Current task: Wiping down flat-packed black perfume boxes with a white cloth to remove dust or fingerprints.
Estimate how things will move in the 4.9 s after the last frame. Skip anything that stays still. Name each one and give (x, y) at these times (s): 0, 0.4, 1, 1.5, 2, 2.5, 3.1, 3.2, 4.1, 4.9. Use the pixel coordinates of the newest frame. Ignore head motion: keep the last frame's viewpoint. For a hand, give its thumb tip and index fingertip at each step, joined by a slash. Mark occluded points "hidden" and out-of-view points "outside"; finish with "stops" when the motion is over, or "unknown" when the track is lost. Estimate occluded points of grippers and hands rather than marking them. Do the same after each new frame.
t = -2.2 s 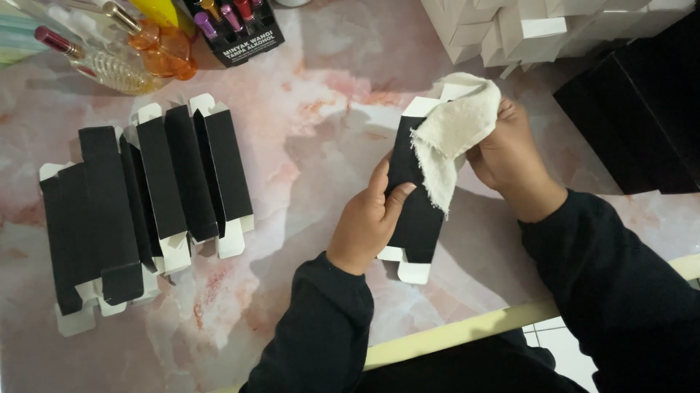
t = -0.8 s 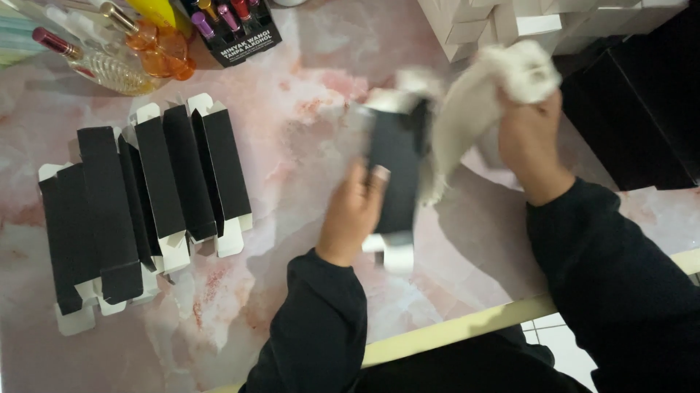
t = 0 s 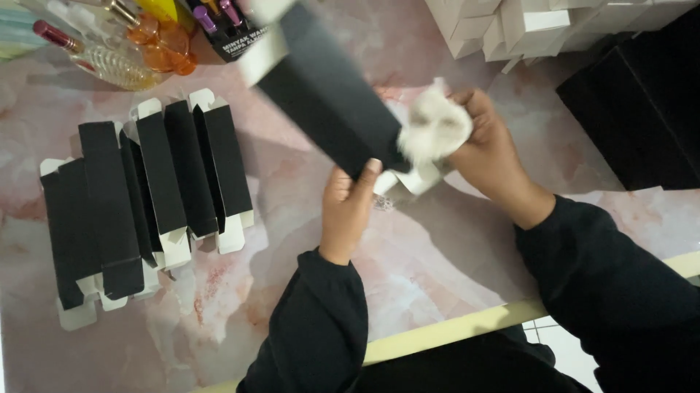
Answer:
white cloth: (435, 129) (451, 110) (409, 142) (420, 141) (409, 146) (414, 162) (408, 173) (423, 160) (432, 160) (428, 164)
black perfume box: (330, 96) (291, 132) (279, 146) (305, 145) (278, 151) (318, 151) (318, 127) (305, 129) (328, 128) (307, 128)
left hand: (374, 168)/(371, 152) (355, 156)/(345, 135) (340, 144)/(322, 132) (359, 152)/(342, 142) (333, 147)/(319, 137) (385, 165)/(372, 145) (346, 153)/(333, 141) (334, 152)/(318, 139) (364, 168)/(338, 135) (351, 165)/(317, 136)
right hand: (428, 136)/(445, 113) (508, 69)/(447, 81) (435, 123)/(404, 122) (467, 137)/(413, 117) (452, 139)/(420, 131) (407, 162)/(406, 144) (406, 170)/(406, 148) (420, 151)/(420, 137) (419, 151)/(420, 141) (430, 132)/(442, 122)

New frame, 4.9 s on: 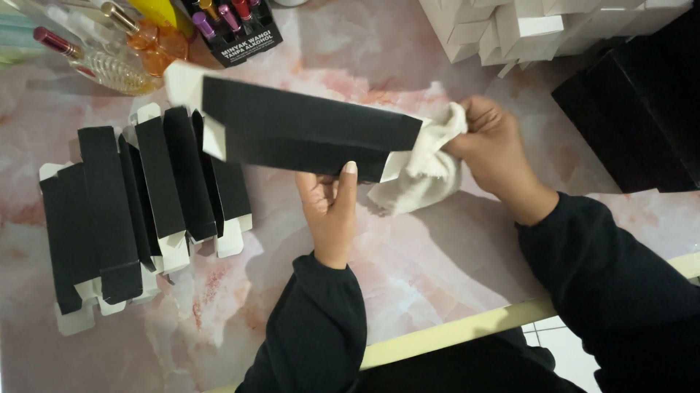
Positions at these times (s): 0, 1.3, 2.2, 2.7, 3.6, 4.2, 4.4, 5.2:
white cloth: (427, 166) (431, 163) (446, 151) (424, 156) (417, 168) (413, 165) (422, 182) (415, 165)
black perfume box: (306, 131) (336, 170) (407, 165) (397, 164) (338, 194) (333, 193) (335, 193) (215, 148)
left hand: (350, 167)/(316, 138) (407, 198)/(396, 178) (403, 200)/(396, 193) (381, 199)/(370, 181) (332, 232)/(322, 214) (327, 226)/(316, 209) (331, 228)/(317, 209) (254, 238)/(232, 209)
right hand: (429, 135)/(441, 124) (448, 127)/(463, 109) (444, 102)/(474, 53) (419, 118)/(442, 65) (414, 110)/(421, 94) (410, 114)/(414, 95) (427, 138)/(426, 87) (200, 136)/(209, 92)

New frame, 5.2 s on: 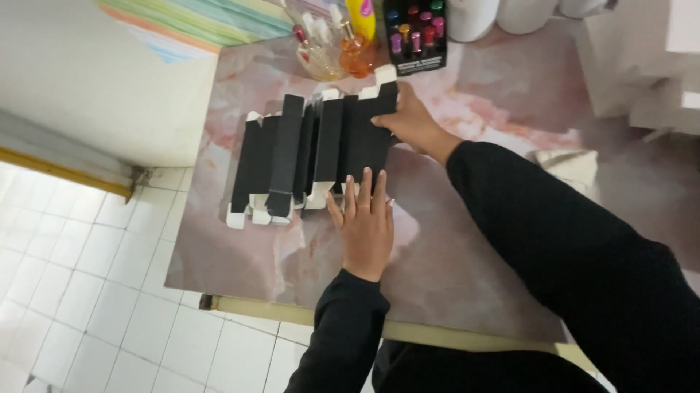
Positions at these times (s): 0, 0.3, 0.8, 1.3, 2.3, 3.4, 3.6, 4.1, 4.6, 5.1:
white cloth: (569, 169) (569, 169) (569, 169) (536, 191) (592, 184) stops
black perfume box: (370, 131) (355, 139) (366, 143) stops
black perfume box: hidden hidden hidden hidden hidden (663, 204) (667, 202) (517, 155) (522, 184) (484, 172)
left hand: (388, 201)/(384, 173) (392, 209)/(356, 180) (463, 210)/(437, 167) (510, 172)/(515, 145) outside (690, 165)/(670, 165) (666, 170)/(699, 219) (522, 153)/(481, 124) (518, 158)/(508, 150) (488, 158)/(454, 138)
right hand: (371, 118)/(386, 89) (345, 117)/(361, 87) (433, 134)/(427, 97) (523, 172)/(537, 142) outside (650, 184)/(676, 169) (636, 190)/(672, 167) (519, 176)/(540, 124) (622, 119)/(611, 113) (511, 159)/(506, 140)

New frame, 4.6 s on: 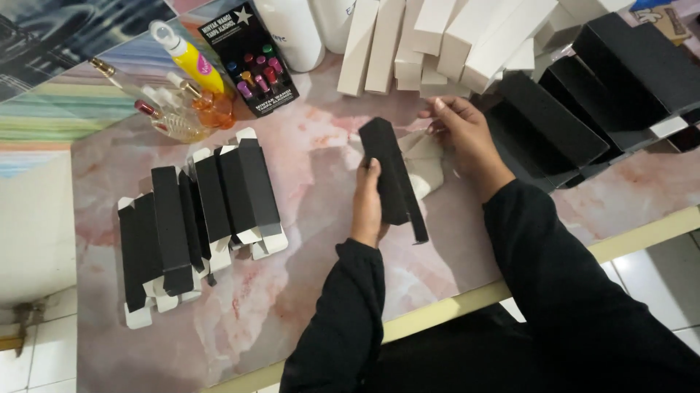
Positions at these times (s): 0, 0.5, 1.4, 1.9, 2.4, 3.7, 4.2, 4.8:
white cloth: (422, 162) (422, 162) (422, 162) (422, 162) (422, 162) (377, 185) (396, 127) (399, 148)
black perfume box: (390, 177) (355, 178) (399, 147) (404, 143) (395, 152) (286, 149) (320, 145) (342, 145)
left hand: (374, 158)/(370, 153) (350, 166)/(322, 158) (383, 196)/(352, 177) (370, 193)/(360, 174) (357, 197)/(345, 165) (311, 176)/(296, 172) (336, 180)/(325, 168) (354, 183)/(348, 174)
right hand: (437, 101)/(431, 98) (371, 160)/(363, 146) (383, 161)/(385, 138) (396, 137)/(396, 138) (384, 162)/(400, 141) (400, 173)/(415, 137) (419, 124)/(429, 112) (415, 130)/(422, 106)

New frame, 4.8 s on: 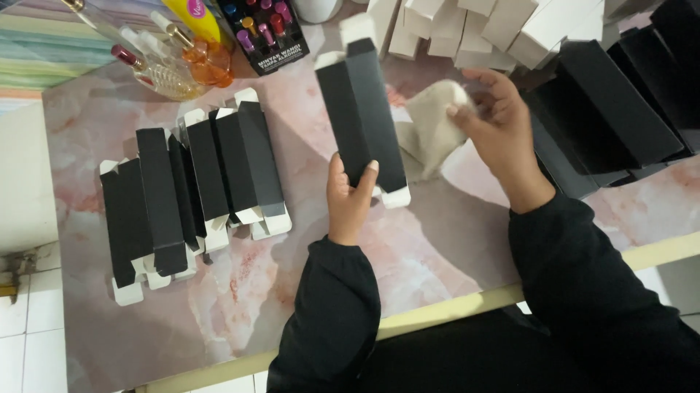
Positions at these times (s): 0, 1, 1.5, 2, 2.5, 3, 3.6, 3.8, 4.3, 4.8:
white cloth: (433, 129) (386, 129) (435, 139) (420, 129) (423, 138) (393, 121) (401, 154) (409, 139) (445, 83) (370, 153)
black perfume box: (362, 118) (333, 123) (358, 122) (404, 127) (412, 143) (385, 134) (283, 131) (306, 123) (385, 135) (379, 104)
left hand: (373, 164)/(366, 153) (364, 162)/(337, 140) (380, 171)/(360, 147) (414, 174)/(396, 151) (411, 183)/(401, 154) (385, 165)/(378, 150) (308, 155)/(283, 158) (327, 150)/(308, 145) (390, 167)/(379, 151) (401, 177)/(387, 154)
right hand: (451, 106)/(463, 77) (402, 158)/(410, 149) (457, 103)/(467, 106) (402, 162)/(388, 151) (410, 143)/(402, 119) (395, 143)/(399, 103) (399, 139)/(400, 127) (382, 158)/(401, 146) (439, 104)/(464, 100) (388, 149)/(413, 113)

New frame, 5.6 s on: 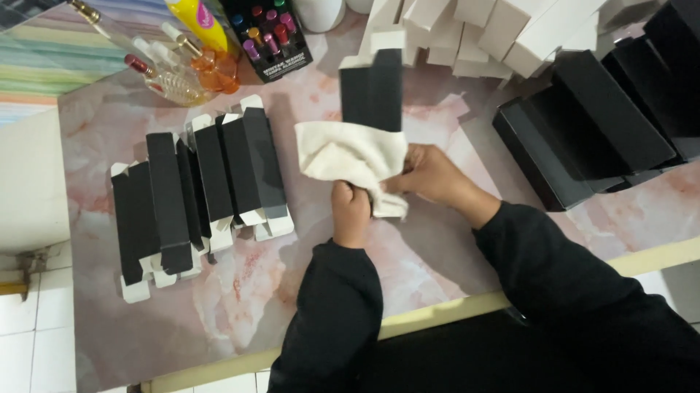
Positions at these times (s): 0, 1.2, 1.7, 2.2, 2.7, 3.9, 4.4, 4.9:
white cloth: (352, 158) (404, 126) (408, 130) (433, 111) (401, 174) (376, 158) (416, 129) (436, 105)
black perfume box: (372, 118) (413, 143) (409, 150) (424, 160) (389, 134) (371, 124) (410, 161) (416, 168)
left hand: (380, 180)/(373, 161) (383, 180)/(378, 164) (373, 177)/(378, 169) (426, 210)/(423, 177) (372, 172)/(375, 161) (372, 177)/(377, 175) (400, 183)/(396, 181) (397, 181)/(394, 192)
right hand: (375, 189)/(376, 165) (425, 118)/(429, 107) (390, 160)/(396, 131) (436, 102)/(443, 93) (404, 137)/(411, 116) (390, 192)/(393, 166) (414, 141)/(422, 112) (434, 109)/(440, 93)

